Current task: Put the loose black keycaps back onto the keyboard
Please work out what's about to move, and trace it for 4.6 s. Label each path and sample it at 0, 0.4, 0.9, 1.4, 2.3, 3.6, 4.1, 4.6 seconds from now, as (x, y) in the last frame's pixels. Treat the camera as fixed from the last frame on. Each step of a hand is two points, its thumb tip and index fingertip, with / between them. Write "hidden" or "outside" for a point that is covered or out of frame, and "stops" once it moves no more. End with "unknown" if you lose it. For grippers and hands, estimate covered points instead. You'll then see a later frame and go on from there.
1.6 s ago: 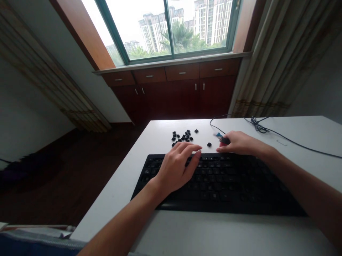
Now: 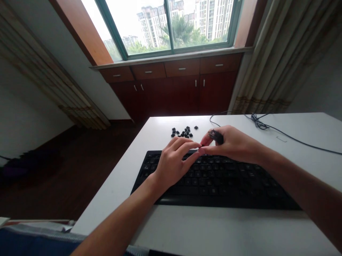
black handheld tool with metal tip: (217, 137) (266, 137) (302, 164) (317, 183) (331, 182) (226, 139) (220, 130) (225, 131)
small black keycap: (200, 146) (242, 145) (271, 160) (278, 172) hidden hidden hidden hidden
small black keycap: (209, 140) (209, 140) (209, 140) (209, 140) (209, 140) (209, 140) (208, 135) (207, 127)
left hand: (200, 154)/(201, 147) (203, 159)/(206, 150) (206, 165)/(212, 159) (206, 165)/(211, 160) (206, 165)/(210, 161) (187, 144)/(190, 137) (192, 146)/(195, 145) (195, 141)/(198, 139)
right hand: (203, 151)/(203, 148) (244, 146)/(240, 143) (276, 166)/(270, 159) (291, 180)/(280, 171) (301, 174)/(300, 175) (216, 140)/(218, 140) (205, 134)/(206, 137) (210, 124)/(205, 126)

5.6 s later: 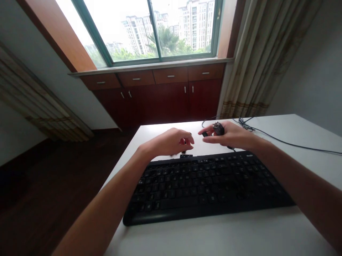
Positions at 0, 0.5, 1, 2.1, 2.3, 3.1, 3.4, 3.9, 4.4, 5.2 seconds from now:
black handheld tool with metal tip: (220, 131) (219, 132) (218, 140) (221, 132) (222, 132) (223, 132) (223, 133) (223, 133) (224, 142) (227, 174)
small black keycap: (205, 134) (209, 139) (212, 144) (199, 140) (200, 141) (202, 146) (202, 146) (202, 148) (203, 157) (208, 186)
left hand: (192, 148)/(193, 146) (193, 141)/(197, 133) (184, 152)/(188, 149) (203, 148)/(202, 137) (203, 150)/(202, 138) (203, 150)/(201, 142) (203, 157)/(203, 142) (203, 158)/(203, 144) (204, 166)/(204, 154) (207, 196)/(211, 182)
right hand: (204, 140)/(199, 133) (204, 142)/(200, 140) (213, 146)/(211, 144) (206, 141)/(203, 141) (206, 142)/(204, 144) (207, 143)/(206, 149) (208, 144)/(206, 150) (209, 146)/(207, 151) (209, 156)/(208, 161) (212, 180)/(211, 192)

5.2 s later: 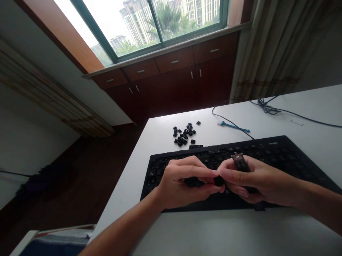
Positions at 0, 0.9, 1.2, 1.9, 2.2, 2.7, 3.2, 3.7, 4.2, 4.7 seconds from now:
black handheld tool with metal tip: (242, 167) (240, 169) (241, 169) (240, 161) (243, 159) (238, 166) (289, 165) (286, 197) (282, 196) (294, 194)
small black keycap: (219, 181) (218, 185) (218, 185) (214, 170) (212, 164) (214, 167) (253, 161) (260, 188) (258, 188) hidden
left hand: (218, 191)/(222, 177) (217, 193)/(221, 180) (216, 194)/(220, 180) (213, 176)/(215, 167) (212, 171)/(215, 163) (214, 173)/(216, 164) (215, 178)/(223, 172) (217, 181)/(225, 178) stops
right hand: (223, 175)/(222, 187) (220, 178)/(225, 190) (221, 180)/(224, 192) (216, 169)/(219, 175) (216, 170)/(218, 170) (215, 179)/(218, 167) (260, 173)/(250, 161) (271, 198)/(259, 189) (274, 193)/(260, 189) (270, 199)/(259, 181)

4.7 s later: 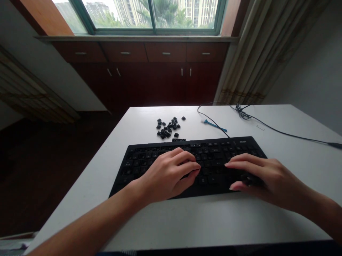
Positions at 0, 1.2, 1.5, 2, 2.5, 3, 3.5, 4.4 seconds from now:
black handheld tool with metal tip: (253, 181) (275, 161) (233, 140) (184, 128) (184, 129) (184, 129) (193, 127) (188, 128)
left hand: (195, 173)/(202, 169) (196, 174)/(201, 171) (194, 171)/(199, 166) (165, 134)/(166, 141) (164, 131)/(167, 140) (162, 129)/(169, 142) (164, 130)/(178, 144) (160, 125)/(169, 137)
right hand: (237, 185)/(230, 171) (245, 149)/(264, 181) (211, 143)/(218, 152) (173, 139)/(185, 135) (174, 144)/(188, 138) (173, 141)/(189, 140) (179, 136)/(194, 141) (180, 136)/(185, 134)

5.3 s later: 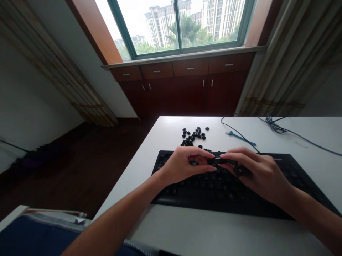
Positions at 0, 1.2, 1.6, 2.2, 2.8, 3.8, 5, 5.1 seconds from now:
black handheld tool with metal tip: (242, 171) (297, 148) (306, 132) (241, 178) (281, 196) (283, 208) stops
wide black keycap: (215, 161) (191, 134) (172, 118) (218, 164) (238, 181) (246, 187) stops
left hand: (214, 170)/(215, 158) (198, 143)/(194, 125) (167, 118)/(167, 116) (216, 167)/(218, 162) (227, 187)/(230, 178) (240, 217)/(246, 195) stops
right hand: (231, 167)/(224, 158) (261, 138)/(258, 133) (279, 124)/(275, 120) (231, 172)/(220, 163) (262, 188)/(249, 181) (289, 203)/(254, 193) (273, 195)/(254, 190) (276, 197)/(254, 189)

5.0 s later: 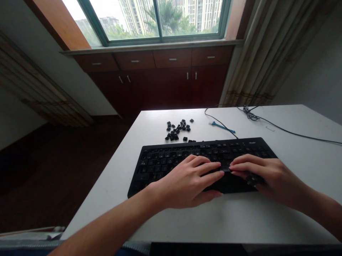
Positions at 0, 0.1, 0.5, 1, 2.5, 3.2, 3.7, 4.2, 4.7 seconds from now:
black handheld tool with metal tip: (254, 180) (254, 181) (262, 172) (246, 153) (251, 138) (185, 130) (187, 132) (191, 138) (186, 165)
left hand: (221, 196)/(227, 175) (221, 197)/(227, 176) (221, 197)/(227, 175) (211, 171)/(212, 169) (196, 152)/(197, 149) (172, 139)/(169, 134) (172, 137)/(170, 135) stops
right hand: (248, 173)/(233, 172) (250, 175)/(232, 171) (246, 171)/(241, 170) (232, 141)/(250, 168) (223, 136)/(240, 158) (177, 140)/(175, 130) (182, 136)/(180, 133) (180, 143)/(181, 141) (180, 167)/(170, 165)

